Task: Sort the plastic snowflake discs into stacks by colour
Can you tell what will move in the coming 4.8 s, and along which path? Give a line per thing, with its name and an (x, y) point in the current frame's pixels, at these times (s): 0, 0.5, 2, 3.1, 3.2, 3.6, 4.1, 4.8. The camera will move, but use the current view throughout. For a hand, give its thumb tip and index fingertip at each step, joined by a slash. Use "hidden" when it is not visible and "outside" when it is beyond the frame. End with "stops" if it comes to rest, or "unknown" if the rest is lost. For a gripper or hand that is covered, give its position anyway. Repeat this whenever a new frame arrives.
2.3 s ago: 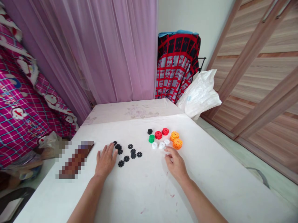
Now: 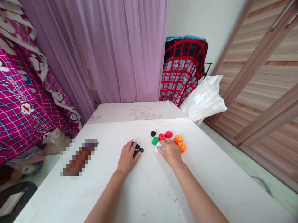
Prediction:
black snowflake disc: hidden hidden hidden hidden hidden (136, 145) (154, 130) hidden
left hand: (139, 152)/(137, 144) (116, 157)/(117, 152) (119, 152)/(121, 149) (116, 148)/(118, 145) stops
right hand: (159, 147)/(160, 145) (147, 163)/(144, 159) (139, 148)/(139, 143) (153, 132)/(150, 133) (145, 138)/(142, 138) (136, 147)/(136, 145) (155, 132)/(155, 130) (155, 131)/(154, 129)

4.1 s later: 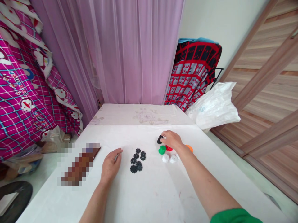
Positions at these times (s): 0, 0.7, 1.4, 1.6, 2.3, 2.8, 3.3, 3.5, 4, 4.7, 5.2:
black snowflake disc: (143, 155) (143, 155) (142, 154) (142, 154) (161, 139) hidden hidden hidden hidden hidden hidden
black snowflake disc: hidden hidden hidden hidden (143, 154) (143, 154) (144, 153) (153, 145) (161, 138) hidden hidden
black snowflake disc: hidden hidden hidden hidden hidden hidden hidden hidden (144, 163) (144, 163) (150, 151)
left hand: (119, 154)/(122, 151) (120, 154)/(122, 151) (120, 154)/(122, 151) (119, 154)/(122, 151) (119, 154)/(122, 151) (120, 154)/(122, 151) (138, 174)/(131, 151) (139, 164)/(131, 147) (127, 158)/(125, 149) (123, 156)/(124, 150) (123, 156)/(124, 150)
right hand: (162, 139)/(162, 137) (163, 138)/(161, 135) (142, 157)/(145, 152) (144, 157)/(145, 152) (163, 140)/(160, 136) (154, 143)/(151, 144) (144, 155)/(144, 152) (154, 147)/(153, 144) (163, 140)/(161, 137) (149, 160)/(150, 160) (150, 152)/(152, 150)

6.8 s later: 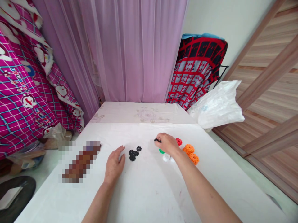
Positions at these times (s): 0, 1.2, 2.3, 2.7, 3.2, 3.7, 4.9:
black snowflake disc: hidden hidden (138, 159) (139, 159) (146, 161) (143, 163) (162, 137)
black snowflake disc: hidden hidden (129, 152) (129, 152) (129, 152) (132, 163) (129, 163)
left hand: (123, 154)/(124, 148) (131, 160)/(133, 153) (122, 162)/(122, 155) (122, 165)/(124, 157) (135, 163)/(127, 150) (133, 166)/(133, 156) (130, 165)/(131, 159)
right hand: (157, 142)/(157, 140) (143, 155)/(138, 154) (139, 162)/(140, 158) (138, 162)/(139, 157) (144, 162)/(146, 160) (143, 165)/(144, 163) (162, 138)/(162, 136)

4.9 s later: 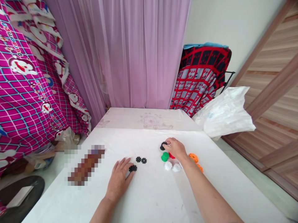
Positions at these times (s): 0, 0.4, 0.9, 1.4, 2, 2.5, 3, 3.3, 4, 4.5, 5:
black snowflake disc: (144, 160) (144, 160) (144, 161) (168, 141) hidden hidden hidden hidden hidden hidden hidden
black snowflake disc: (138, 159) (138, 159) (138, 159) (138, 159) (138, 159) (139, 161) (167, 141) hidden hidden hidden hidden
black snowflake disc: (134, 168) (134, 168) (133, 162) (133, 162) (133, 162) (133, 162) (133, 162) (133, 162) (134, 163) (161, 141) hidden
black snowflake disc: (131, 169) (131, 169) (130, 164) (128, 165) stops
left hand: (132, 171)/(133, 165) (132, 171)/(133, 164) (132, 166)/(132, 161) (129, 167)/(129, 162) (129, 167)/(129, 162) (129, 167)/(129, 161) (129, 166)/(132, 162) (129, 166)/(131, 161) (125, 166)/(128, 159) (125, 165)/(127, 159) (120, 163)/(122, 156)
right hand: (165, 145)/(165, 143) (167, 142)/(165, 141) (145, 163)/(145, 162) (168, 142)/(169, 141) (161, 142)/(159, 143) (140, 163)/(140, 160) (168, 143)/(168, 141) (165, 144)/(165, 141) (136, 165)/(135, 161) (161, 143)/(162, 142) (165, 142)/(165, 140)

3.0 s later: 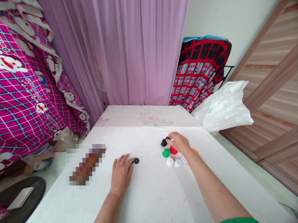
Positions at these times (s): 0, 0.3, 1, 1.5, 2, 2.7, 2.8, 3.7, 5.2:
black snowflake disc: (136, 160) (136, 160) (136, 161) (162, 139) hidden hidden hidden hidden hidden
black snowflake disc: (130, 163) (130, 163) (130, 162) (129, 162) (129, 162) (131, 162) (138, 155) hidden hidden
stack of black discs: (164, 143) (164, 143) (164, 143) (164, 143) (164, 143) (164, 143) (164, 143) (164, 143) (140, 144)
stack of green discs: (166, 153) (166, 153) (166, 153) (166, 153) (166, 153) (166, 153) (166, 153) (166, 153) (144, 156)
stack of red discs: (181, 146) (181, 146) (181, 146) (181, 146) (181, 146) (181, 146) (181, 146) (181, 146) (160, 142)
stack of orange discs: (198, 164) (198, 164) (198, 164) (198, 164) (198, 164) (198, 164) (198, 164) (198, 164) (157, 169)
left hand: (130, 164)/(134, 160) (131, 164)/(133, 159) (127, 164)/(129, 157) (127, 164)/(129, 157) (121, 162)/(123, 154) (117, 159)/(118, 152) (117, 159)/(118, 152) (118, 159)/(119, 151) (145, 179)/(137, 159)
right hand: (168, 139)/(168, 138) (166, 140)/(166, 138) (138, 163)/(137, 159) (162, 140)/(163, 139) (166, 139)/(166, 136) (131, 165)/(132, 161) (138, 157)/(139, 154) (191, 135)/(190, 134) (145, 147)/(144, 143)

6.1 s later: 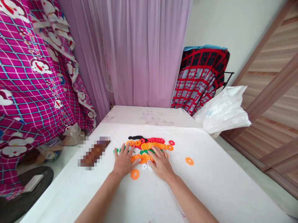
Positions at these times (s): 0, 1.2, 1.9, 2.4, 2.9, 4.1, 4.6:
left hand: (139, 158)/(134, 147) (143, 145)/(140, 136) (137, 161)/(130, 141) (142, 157)/(142, 142) (144, 151)/(145, 141) (143, 164)/(147, 158) (137, 164)/(138, 154)
right hand: (150, 161)/(148, 151) (161, 155)/(162, 145) (138, 149)/(136, 149) (159, 149)/(156, 143) (163, 146)/(160, 142) (154, 157)/(150, 150) (158, 147)/(155, 147)

